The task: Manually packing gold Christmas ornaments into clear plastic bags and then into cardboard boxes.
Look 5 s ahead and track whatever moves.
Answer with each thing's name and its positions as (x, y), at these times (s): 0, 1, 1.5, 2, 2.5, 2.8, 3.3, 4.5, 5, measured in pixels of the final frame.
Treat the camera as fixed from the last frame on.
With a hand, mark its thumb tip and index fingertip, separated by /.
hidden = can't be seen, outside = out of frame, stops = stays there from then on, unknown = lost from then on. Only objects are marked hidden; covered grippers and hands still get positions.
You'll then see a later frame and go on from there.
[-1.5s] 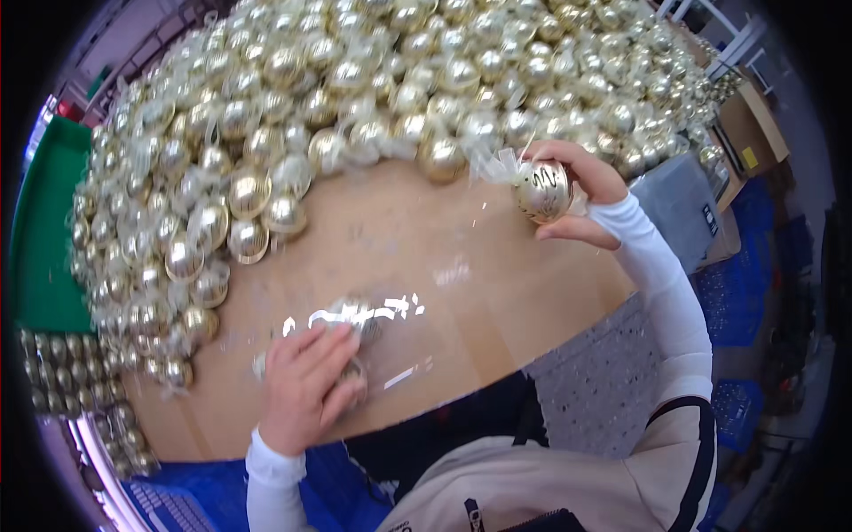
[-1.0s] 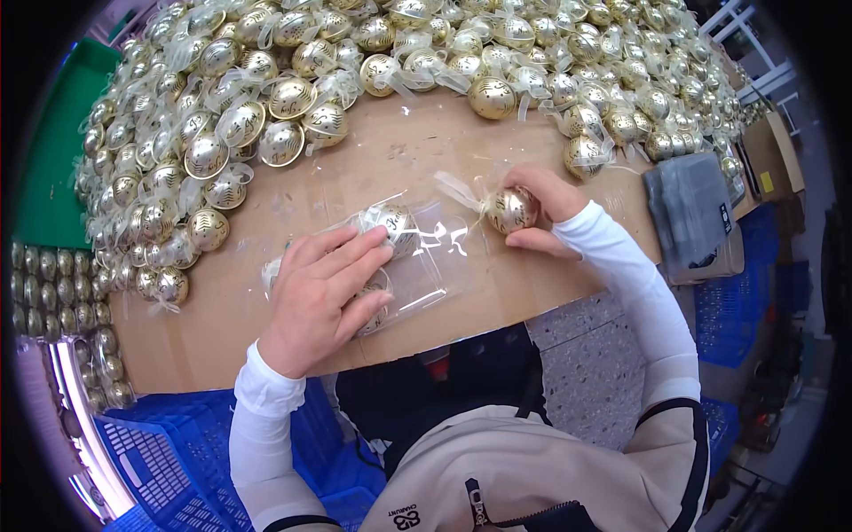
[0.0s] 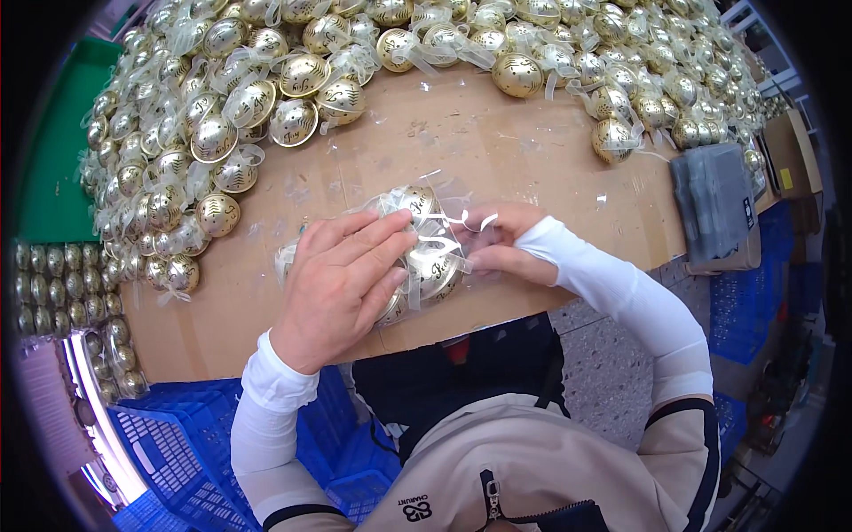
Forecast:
clear plastic box of gold ornaments: (379, 258) (414, 238) (432, 259) (430, 264) (420, 262) (400, 258) (397, 257) (410, 243) (457, 187)
gold ornament with ribbon: (433, 266) (344, 265) (358, 280) (370, 281) (362, 267) hidden hidden hidden hidden
left hand: (391, 273)/(406, 237) (334, 335)/(291, 279) (341, 349)/(327, 303) (350, 335)/(332, 311) (419, 321)/(400, 305) (402, 318)/(347, 260) (379, 301)/(352, 281) (363, 236)/(368, 188) (380, 174)/(375, 181)
right hand: (473, 262)/(455, 228) (519, 273)/(493, 213) (526, 288)/(507, 256) (503, 297)/(499, 284) (465, 307)/(438, 254) (435, 286)/(418, 247) (412, 279)/(411, 253) (421, 200)/(435, 167) (432, 151)/(431, 148)

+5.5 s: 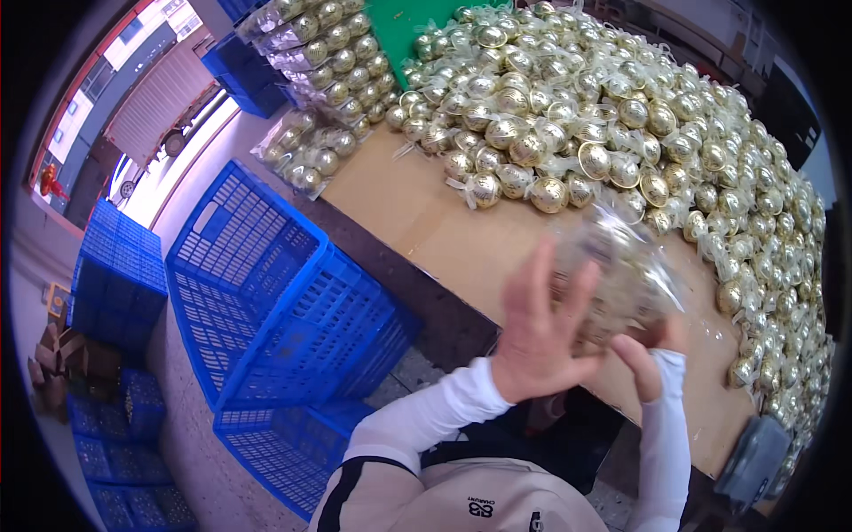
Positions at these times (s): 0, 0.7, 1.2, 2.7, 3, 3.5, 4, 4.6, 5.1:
clear plastic box of gold ornaments: (615, 282) (312, 153) (313, 144) stops
clear plastic box with black label: hidden hidden (755, 458) (752, 452) (767, 462) (619, 431) (581, 430) (575, 433) (652, 340)
left hand: (599, 351)/(593, 263) (309, 160)/(306, 140) (337, 131)/(344, 123) (676, 408)/(692, 393) (679, 382)/(691, 365) (651, 389)/(645, 386) (627, 405)/(622, 401) (617, 406)/(605, 407) (641, 312)/(651, 309)
right hand: (615, 342)/(641, 280) (623, 400)/(625, 372) unknown

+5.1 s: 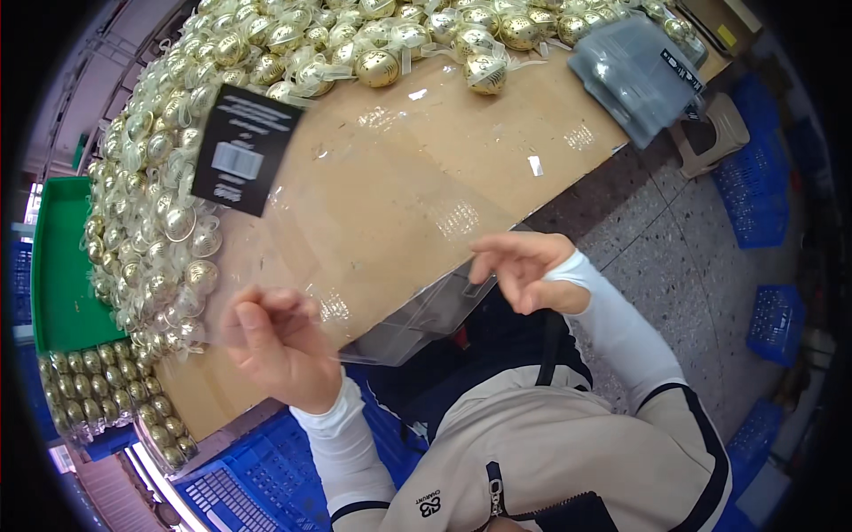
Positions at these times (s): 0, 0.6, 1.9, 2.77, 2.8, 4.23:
clear plastic box with black label: (343, 233) (329, 287) (433, 364) (318, 208) (330, 198) (422, 291)
left hand: (235, 316)/(244, 290) (276, 387)/(277, 354) (348, 390)/(313, 392) (272, 274)/(255, 279) (285, 256)/(267, 260) (360, 345)/(309, 241)
right hand: (512, 290)/(481, 261) (460, 268)/(449, 255) (428, 299)/(413, 290) (291, 225)/(274, 166) (305, 230)/(283, 158) (395, 185)/(372, 160)

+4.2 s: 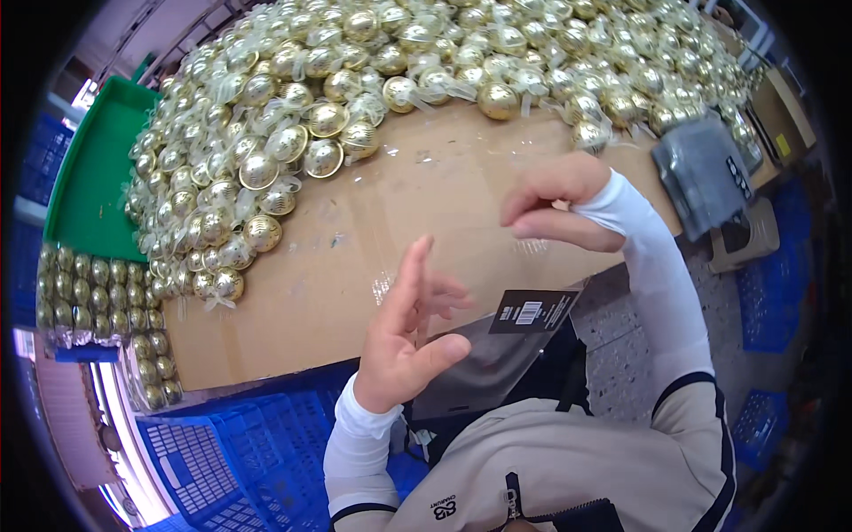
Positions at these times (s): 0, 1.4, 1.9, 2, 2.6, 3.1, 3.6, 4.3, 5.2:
clear plastic box with black label: (493, 313) (345, 288) (455, 369) (489, 368) (483, 368) (483, 370) (492, 380) stops
left hand: (463, 345)/(418, 237) (237, 376)/(249, 292) (361, 402)/(271, 351) (428, 392)/(349, 334) (402, 372)/(431, 342) (403, 389)/(436, 354) (479, 387)/(465, 359) (483, 393)/(467, 371) (477, 387)/(469, 362)
right hand: (528, 217)/(509, 187) (471, 295)/(451, 269) (565, 271)/(554, 255) (565, 296)/(544, 264) (531, 312)/(511, 311) (547, 366)/(516, 320) (520, 383)/(512, 337) (513, 341)/(496, 332) (505, 351)/(500, 342)

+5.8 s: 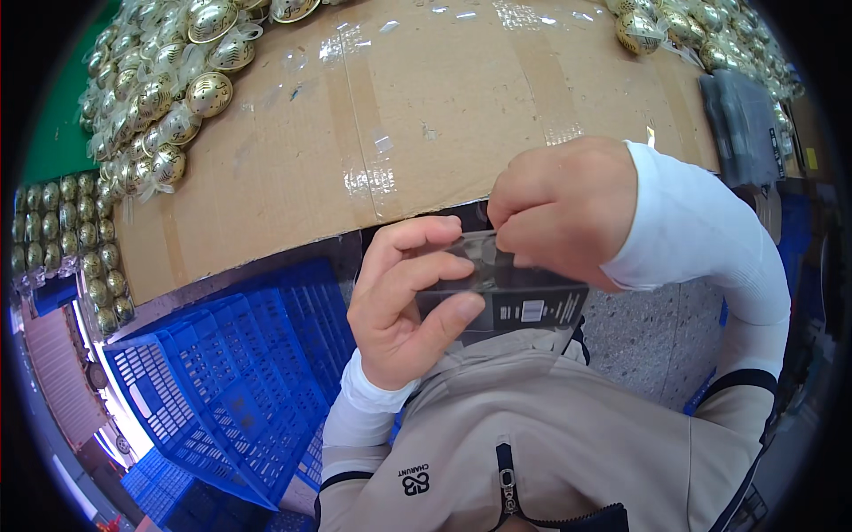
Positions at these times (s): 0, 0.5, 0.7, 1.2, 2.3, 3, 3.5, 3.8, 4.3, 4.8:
clear plastic box with black label: (499, 293) (510, 297) (507, 297) (511, 302) (443, 304) (401, 93) (411, 97) (408, 96) (402, 101) (397, 102)
gold ornament with ribbon: (638, 32) (638, 32) (638, 32) (638, 32) (638, 32) (638, 32) (593, 30) (590, 48) (595, 43) (513, 63)
left hand: (481, 303)/(466, 265) (491, 307)/(477, 270) (491, 309)/(476, 271) (494, 314)/(483, 277) (359, 255)/(365, 264) (339, 188)/(323, 139) (338, 178)/(316, 127) (329, 165)/(308, 118) (331, 166)/(305, 118) (331, 167)/(292, 111)
right hand: (558, 249)/(541, 236) (533, 253)/(532, 238) (536, 263)/(529, 249) (522, 260)/(506, 233) (532, 330)/(483, 220) (618, 78)/(650, 59) (585, 53)/(605, 8) (588, 78)/(592, 20) (598, 77)/(607, 25) (534, 100)/(508, 37)

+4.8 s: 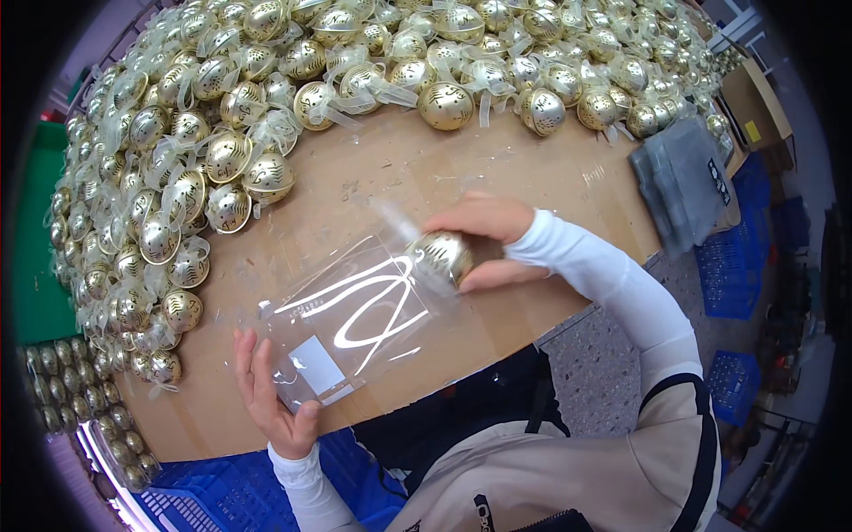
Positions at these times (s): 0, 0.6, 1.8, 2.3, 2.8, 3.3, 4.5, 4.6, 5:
gold ornament with ribbon: (441, 259) (284, 344) (273, 332) stops
gold ornament with ribbon: (445, 105) (445, 105) (443, 101) (489, 173) (497, 194) (498, 178) (316, 380) (312, 381) (320, 375)
left hand: (317, 402)/(263, 340) (334, 402)/(277, 349) (324, 392)/(280, 349) (320, 390)/(275, 346) (309, 387)/(272, 346) (309, 388)/(270, 349) (309, 399)/(278, 352) (308, 393)/(278, 350) (317, 380)/(287, 343)
right hand: (466, 280)/(431, 223) (331, 367)/(289, 319) (433, 129)/(469, 97) (502, 197)/(487, 135) (509, 226)/(491, 166) (524, 209)/(506, 154) (352, 377)/(329, 353) (346, 379)/(329, 359) (430, 186)/(418, 186)

